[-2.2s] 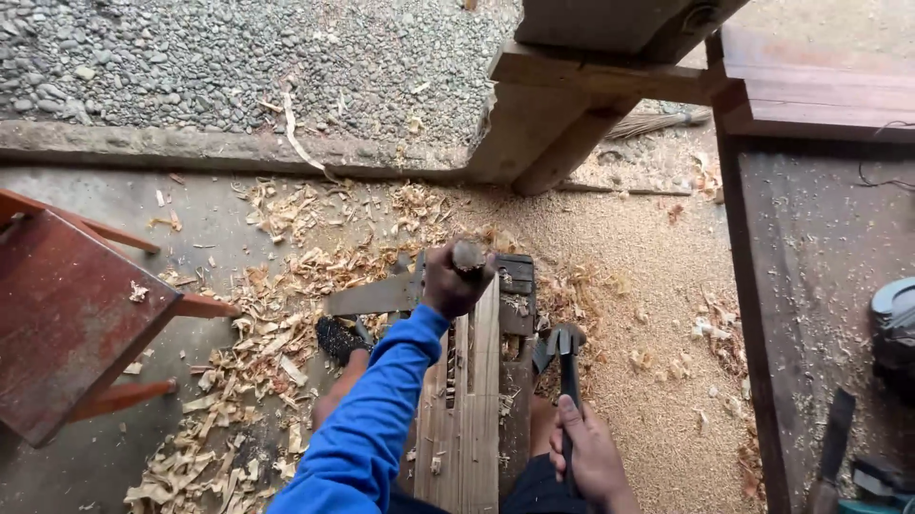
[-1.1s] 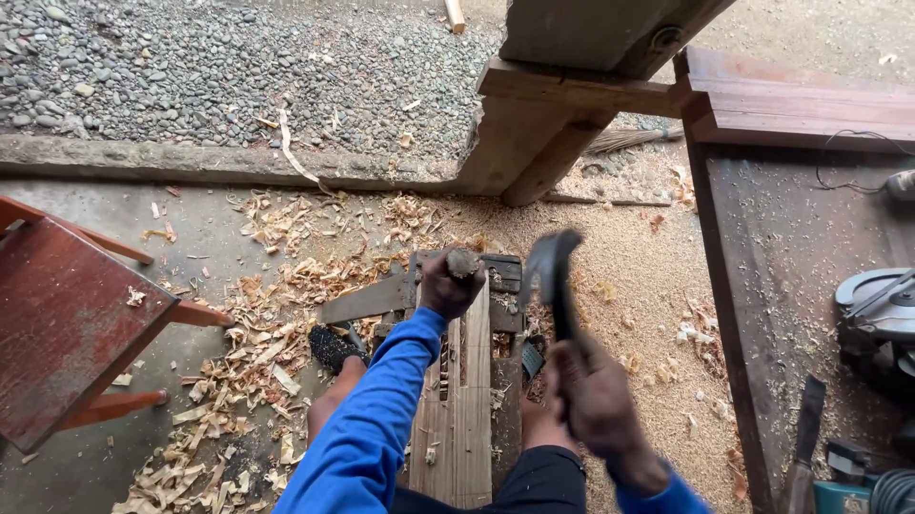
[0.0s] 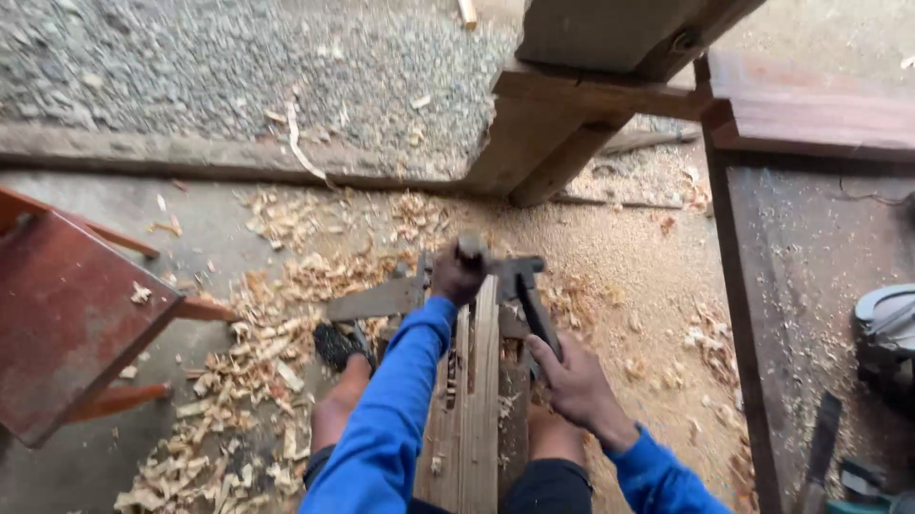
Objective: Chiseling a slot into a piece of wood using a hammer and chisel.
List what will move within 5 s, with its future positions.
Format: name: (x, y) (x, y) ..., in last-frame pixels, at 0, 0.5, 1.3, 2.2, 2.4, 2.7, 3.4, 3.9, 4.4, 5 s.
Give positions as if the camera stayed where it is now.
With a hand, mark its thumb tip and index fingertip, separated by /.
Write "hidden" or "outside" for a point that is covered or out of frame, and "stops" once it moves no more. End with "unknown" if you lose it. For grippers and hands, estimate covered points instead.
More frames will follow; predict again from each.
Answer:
wooden-handled chisel: (467, 256) (459, 249) (468, 290) (470, 277) (469, 287) (461, 227) (349, 344) outside (347, 494) (474, 334)
claw hammer with black handle: (535, 314) (564, 427) (556, 402) (889, 295) (520, 313) (558, 385) (565, 405) (580, 439) (615, 500) (552, 442)
left hand: (490, 255)/(475, 239) (485, 249)/(474, 246) (491, 286)/(473, 268) (492, 281)/(479, 270) (492, 286)/(478, 267) (477, 223)/(466, 215) (321, 293)/(334, 292) outside/(84, 505) (376, 492)/(350, 465) (464, 347)/(470, 331)
right hand: (532, 346)/(541, 354) (557, 457)/(557, 474) (554, 434)/(540, 439) (655, 322)/(640, 293) (512, 347)/(523, 337) (548, 402)/(545, 424) (558, 417)/(553, 441) (571, 444)/(560, 460) outside (534, 470)/(529, 464)

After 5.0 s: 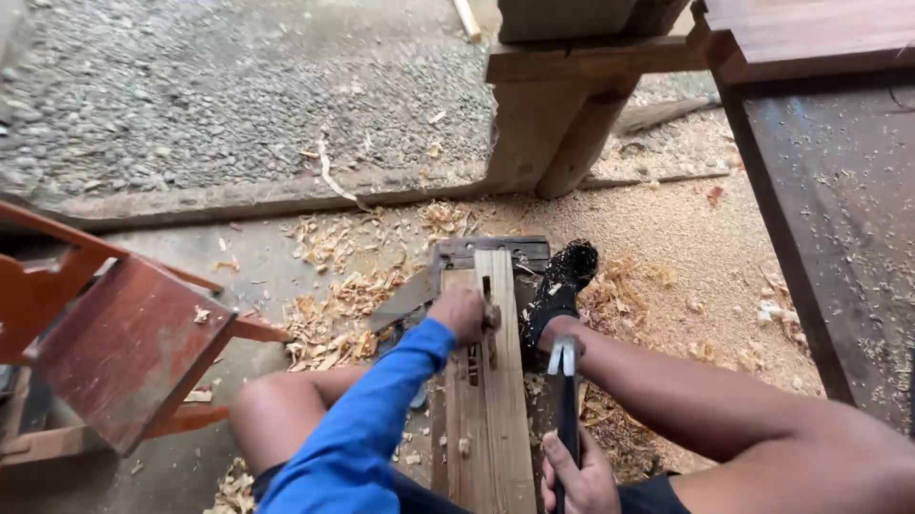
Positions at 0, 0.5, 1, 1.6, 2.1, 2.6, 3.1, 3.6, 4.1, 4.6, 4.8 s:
wooden-handled chisel: (486, 318) (438, 253) (465, 324) (471, 323) (468, 275) (462, 268) (461, 277) (438, 278) (433, 271) (451, 292) (452, 308)
claw hammer with black handle: (568, 411) (579, 410) (569, 411) (557, 412) (623, 304) (516, 212) (490, 301) (764, 333) outside (612, 172) (569, 238)
left hand: (477, 332)/(482, 317) (466, 240)/(456, 247) (498, 356)/(487, 342) (492, 358)/(495, 352) (494, 273)/(484, 269) (491, 269)/(478, 276) (487, 281)/(481, 268) (466, 277)/(456, 280) (460, 267)/(448, 276) (483, 279)/(471, 278) (481, 291)/(461, 282)

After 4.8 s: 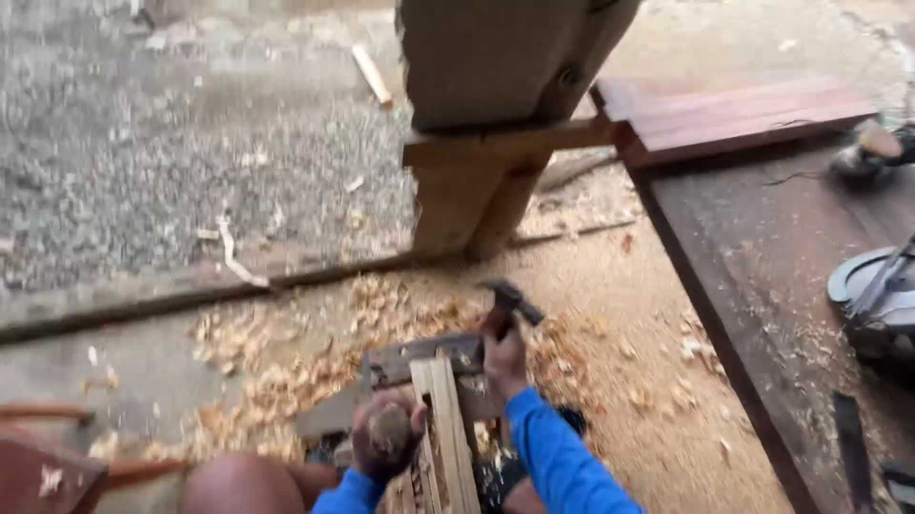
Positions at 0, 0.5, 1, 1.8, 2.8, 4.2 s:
wooden-handled chisel: (389, 430) (387, 426) (400, 420) (409, 422) (404, 363) (361, 380)
claw hammer with black handle: (503, 311) (547, 373) (561, 383) (531, 393) (553, 452) (542, 498)
left hand: (419, 402)/(396, 396) (419, 401)/(403, 398) (426, 395)/(413, 398) (436, 399)/(422, 401) (434, 352)/(422, 352) (396, 362)/(382, 368)
right hand: (479, 312)/(477, 308) (510, 345)/(517, 329) (517, 361)/(522, 357) (510, 390)/(508, 384) (523, 447)/(520, 443) (521, 476)/(526, 458)

